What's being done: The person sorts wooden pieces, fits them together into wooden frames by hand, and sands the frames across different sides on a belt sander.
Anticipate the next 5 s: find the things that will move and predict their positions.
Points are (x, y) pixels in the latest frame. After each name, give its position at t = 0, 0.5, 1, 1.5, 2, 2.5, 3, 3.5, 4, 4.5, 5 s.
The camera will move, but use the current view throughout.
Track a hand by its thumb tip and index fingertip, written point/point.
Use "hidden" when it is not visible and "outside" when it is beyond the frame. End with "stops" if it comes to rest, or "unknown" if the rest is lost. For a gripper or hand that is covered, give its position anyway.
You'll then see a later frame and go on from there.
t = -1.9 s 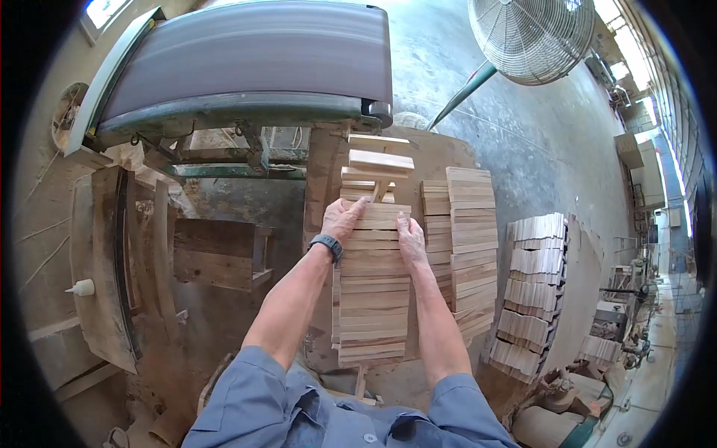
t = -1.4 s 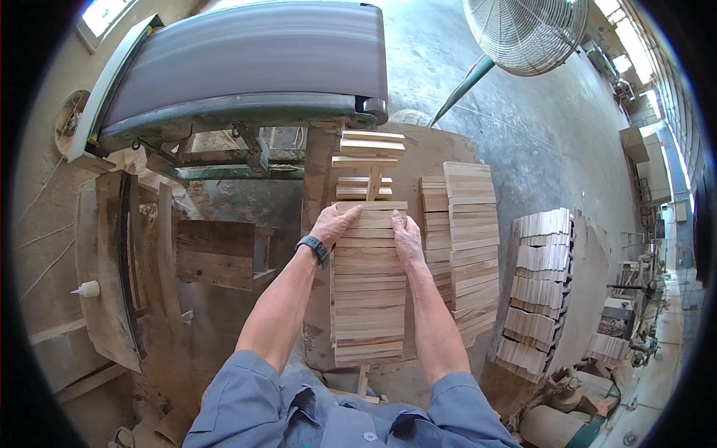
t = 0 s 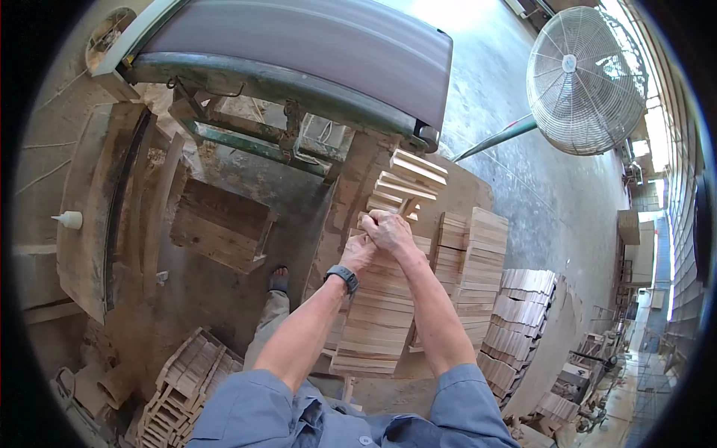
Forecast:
H-shaped wooden frame: (387, 224) (392, 225) (401, 206) (407, 208) (407, 208) (407, 208) hidden hidden hidden hidden hidden
left hand: (385, 237)/(384, 241) (388, 238)/(387, 238) (397, 245)/(387, 253) (380, 241)/(380, 247) (382, 263)/(378, 262) (385, 269)/(377, 271) (383, 277)/(373, 272) (379, 284)/(374, 283) (375, 284)/(370, 285) (374, 279)/(368, 272) (372, 280)/(372, 286)
right hand: (367, 217)/(368, 222) (367, 210)/(372, 220) (371, 190)/(377, 205) (380, 221)/(384, 229) (380, 225)/(387, 217) (368, 224)/(376, 233) (375, 231)/(381, 218) (369, 217)/(375, 203) (344, 254)/(356, 259) (347, 245)/(357, 252) (350, 250)/(356, 254)

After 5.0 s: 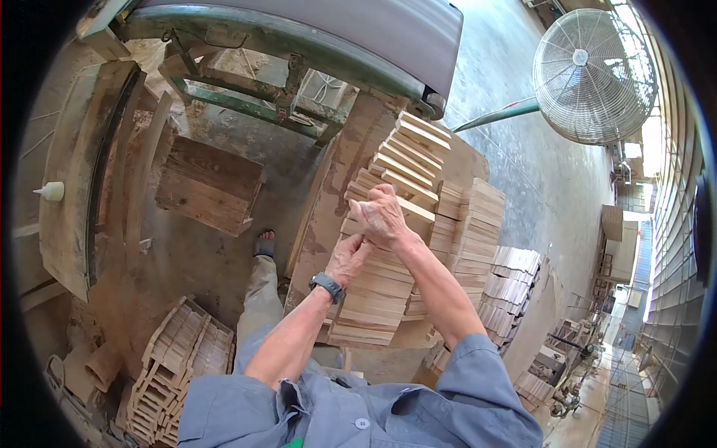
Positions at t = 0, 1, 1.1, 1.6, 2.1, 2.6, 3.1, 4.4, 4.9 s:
H-shaped wooden frame: hidden (404, 254) (401, 240) (392, 236) (405, 216) stops
left hand: (375, 242)/(372, 249) (383, 250)/(376, 251) (379, 256)/(372, 255) (368, 240)/(360, 244) (358, 259)/(353, 255) (364, 263)/(354, 257) (360, 264)/(345, 260) (364, 287)/(352, 294) (355, 300)/(339, 292)
right hand: (354, 210)/(358, 215) (431, 266)/(423, 265) (422, 270)/(409, 269) (415, 250)/(395, 258) (399, 269)/(396, 263) (403, 277)/(394, 274) (405, 276)/(400, 274) (396, 292)/(390, 298) (405, 309)/(396, 299)

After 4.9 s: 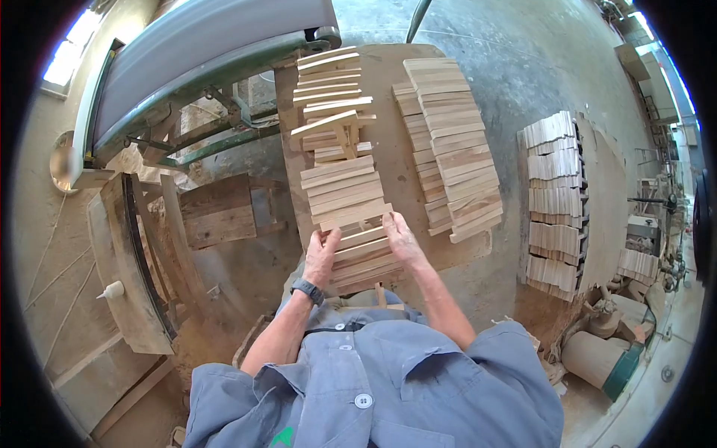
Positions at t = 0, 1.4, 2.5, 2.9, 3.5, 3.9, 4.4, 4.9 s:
left hand: (334, 228)/(330, 232) (340, 236)/(341, 237) (347, 244)/(341, 250) (347, 245)/(344, 252) (355, 268)/(338, 242) (346, 265)/(341, 260) (356, 287)/(355, 285) (347, 298)/(345, 273)
right hand: (386, 214)/(385, 211) (370, 230)/(385, 229) (368, 239)/(388, 240) (371, 242)/(385, 242) (345, 253)/(359, 248) (320, 253)/(330, 254) (309, 233)/(322, 239) (323, 235)/(326, 234)

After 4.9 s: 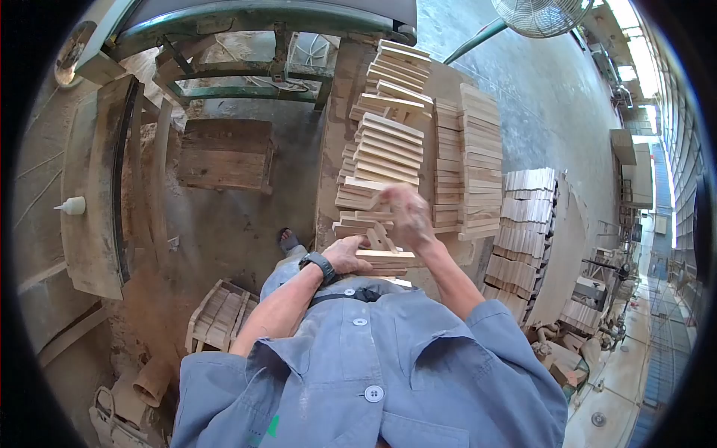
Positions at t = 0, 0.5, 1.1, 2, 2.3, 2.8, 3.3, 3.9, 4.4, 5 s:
H-shaped wooden frame: hidden (371, 251) (376, 243) (369, 222) (379, 236) (408, 279) (190, 186) (141, 125) (175, 38) (247, 1)
left hand: (369, 265)/(366, 242) (380, 214)/(374, 206) (365, 188)/(355, 188) (282, 225)/(281, 217) (210, 221)/(215, 220) (203, 227)/(209, 228) (159, 175)/(191, 182) (115, 96)/(139, 87) (128, 41)/(147, 35) outside
right hand: (394, 192)/(386, 195) (408, 247)/(393, 249) (394, 233)/(381, 240) (384, 216)/(372, 214) (394, 240)/(382, 238) (425, 289)/(416, 282) (202, 243)/(200, 227) (146, 156)/(157, 128) (176, 41)/(178, 26) outside

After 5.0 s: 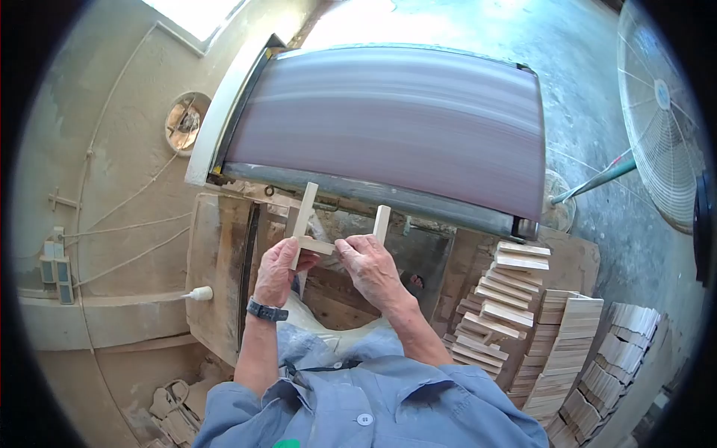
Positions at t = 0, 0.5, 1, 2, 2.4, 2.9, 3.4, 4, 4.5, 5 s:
H-shaped wooden frame: (334, 249) (389, 236) (393, 193) (290, 222) (283, 225) (299, 228) (277, 166) (292, 119) (327, 107) (361, 109)
left hand: (292, 240)/(307, 241) (351, 210)/(355, 217) (368, 168)/(373, 162) (267, 216)/(277, 209) (262, 221)/(269, 222) (278, 224)/(284, 224) (264, 162)/(256, 143) (287, 118)/(282, 106) unknown
right hand: (346, 260)/(341, 242) (396, 252)/(397, 230) (401, 207)/(404, 191) (302, 230)/(293, 218) (292, 233)/(283, 220) (311, 235)/(302, 224) (287, 171)/(280, 160) (288, 126)/(288, 123) (326, 114)/(326, 111) (362, 117)/(362, 114)

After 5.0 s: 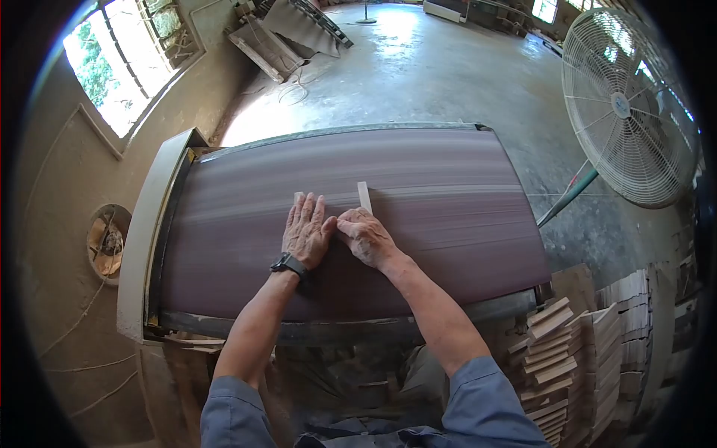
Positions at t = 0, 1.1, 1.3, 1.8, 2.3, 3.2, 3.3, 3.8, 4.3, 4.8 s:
H-shaped wooden frame: (335, 222) (241, 315) (243, 282) (260, 244) (330, 226) (333, 356) (303, 379) (232, 292) (256, 242) (339, 231)
left hand: (332, 220)/(319, 197) (211, 295)/(227, 307) (218, 270)/(217, 262) (253, 244)/(243, 223) unknown
right hand: (340, 233)/(339, 229) (253, 326)/(248, 310) (250, 288)/(247, 281) (256, 245)/(251, 238) (330, 225)/(323, 218) (341, 333)/(341, 328) (306, 347)/(310, 349) (237, 260)/(246, 258) (271, 208)/(275, 212) (363, 204)/(364, 210)

